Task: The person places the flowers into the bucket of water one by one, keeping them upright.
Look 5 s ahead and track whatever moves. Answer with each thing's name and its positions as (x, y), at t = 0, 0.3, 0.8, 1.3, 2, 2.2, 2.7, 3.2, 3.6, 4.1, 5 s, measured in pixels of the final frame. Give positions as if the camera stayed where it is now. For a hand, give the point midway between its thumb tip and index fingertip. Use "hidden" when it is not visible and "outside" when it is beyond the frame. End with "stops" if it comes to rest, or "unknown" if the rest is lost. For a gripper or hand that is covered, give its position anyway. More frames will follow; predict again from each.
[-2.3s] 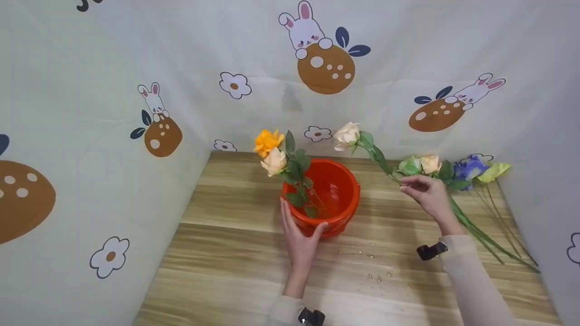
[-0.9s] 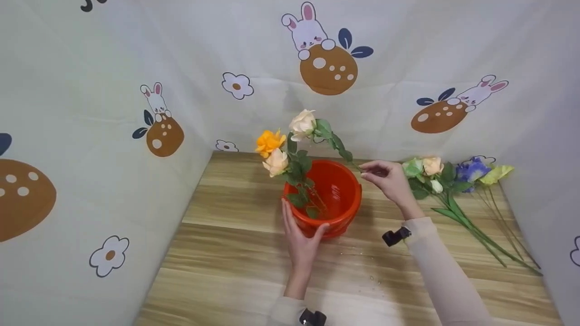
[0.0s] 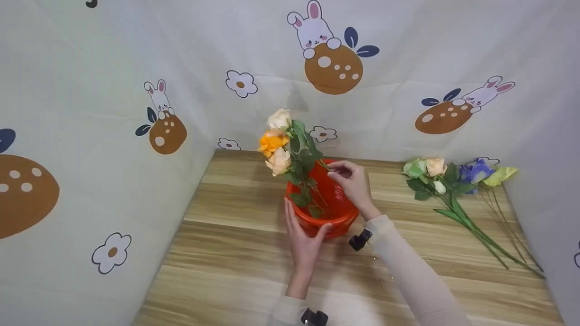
pale cream rose: (280, 120) (279, 123) (283, 132) (286, 136) stops
right hand: (324, 171) (320, 176) (318, 188) (320, 194) (315, 193) (312, 194) (311, 193) (314, 187) (321, 186) (337, 187) (396, 189)

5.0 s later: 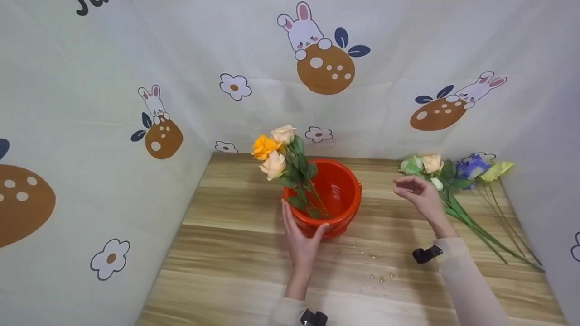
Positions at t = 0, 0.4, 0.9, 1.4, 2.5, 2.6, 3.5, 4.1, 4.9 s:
light green rose: (411, 166) (411, 166) (411, 166) (411, 167) (399, 163) (397, 161) (381, 143) (351, 133) (290, 117)
right hand: (393, 187) (427, 195) (448, 202) (443, 215) (439, 208) (439, 207) (425, 193) (399, 181) (348, 162)

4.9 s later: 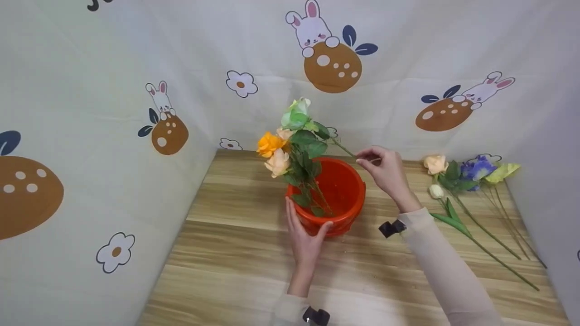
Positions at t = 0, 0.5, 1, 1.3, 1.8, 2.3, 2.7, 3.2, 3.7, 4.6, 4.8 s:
light green rose: (296, 114) (274, 99) (268, 89) (275, 113) (282, 130) stops
right hand: (353, 160) (328, 154) (312, 156) (313, 172) (314, 185) (314, 183) (314, 180) (334, 177) (382, 188) (470, 234) (471, 241)

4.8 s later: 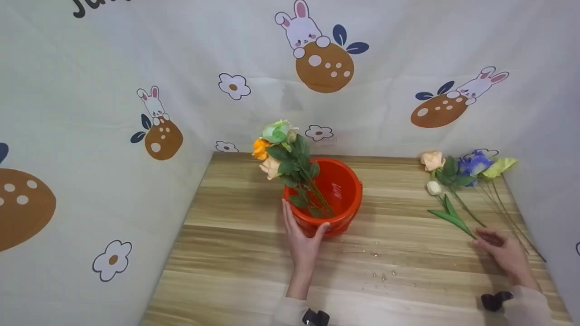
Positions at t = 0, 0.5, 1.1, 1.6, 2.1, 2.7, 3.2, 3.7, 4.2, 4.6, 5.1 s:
white tulip: (434, 187) (434, 189) (409, 196) (392, 181) (369, 173) (347, 152) (320, 120) (290, 80) (275, 110) (278, 133) (278, 138)
right hand: (470, 237) (468, 244) (448, 246) (429, 237) (410, 227) (388, 206) (361, 178) (324, 154) (303, 175) (304, 192) (304, 195)

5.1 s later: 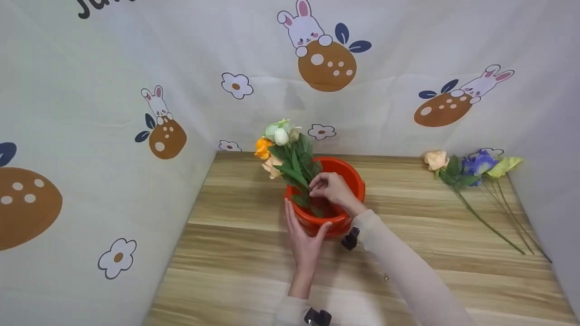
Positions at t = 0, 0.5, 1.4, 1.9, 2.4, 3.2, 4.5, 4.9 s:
white tulip: (281, 137) (279, 147) stops
peach rose: (437, 160) (437, 160) (437, 160) (437, 160) (437, 160) (420, 176) (382, 152) (363, 141)
right hand: (306, 194) (306, 192) (340, 196) (412, 196) (452, 199) (450, 217) (413, 197) (394, 187)

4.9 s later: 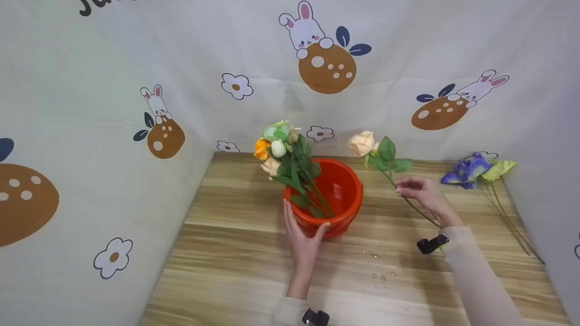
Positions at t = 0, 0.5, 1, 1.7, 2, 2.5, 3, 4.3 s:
peach rose: (362, 143) (331, 121) (306, 90) (286, 92) (287, 85) (299, 118) (298, 129) (300, 129)
right hand: (392, 189) (364, 170) (338, 150) (317, 150) (311, 149) (313, 168) (312, 177) (340, 163)

